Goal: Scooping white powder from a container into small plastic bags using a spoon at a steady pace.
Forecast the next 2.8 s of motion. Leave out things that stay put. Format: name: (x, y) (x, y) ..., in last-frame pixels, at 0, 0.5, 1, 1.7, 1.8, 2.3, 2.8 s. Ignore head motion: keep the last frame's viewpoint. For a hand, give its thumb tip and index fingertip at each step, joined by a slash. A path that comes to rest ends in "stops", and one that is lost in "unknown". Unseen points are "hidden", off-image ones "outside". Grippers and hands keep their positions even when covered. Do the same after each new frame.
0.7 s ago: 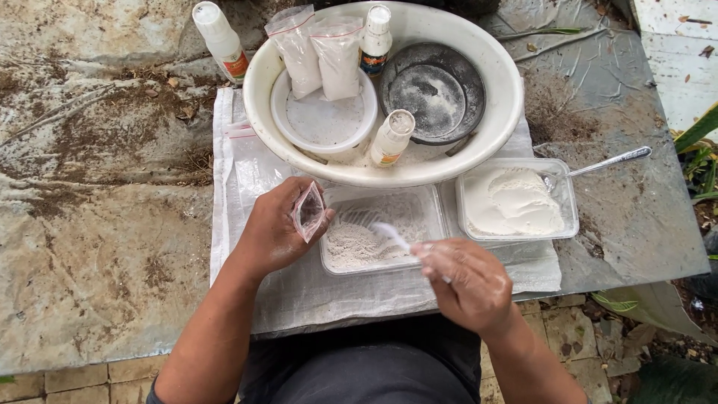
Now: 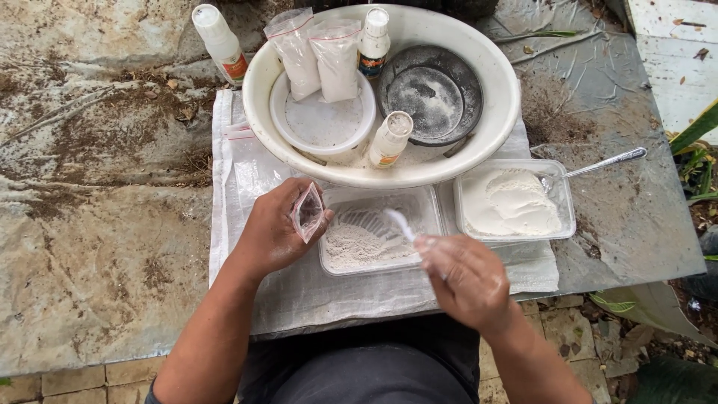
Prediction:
small white plastic spoon: (405, 229) (401, 214) (350, 231) (410, 217) (388, 221) (350, 232) (361, 242)
right hand: (420, 262)/(417, 255) (412, 245)/(409, 237) (354, 269)/(347, 262) (409, 252)/(404, 245) (386, 263)/(379, 254) (355, 280)/(347, 269) (377, 289)/(371, 280)

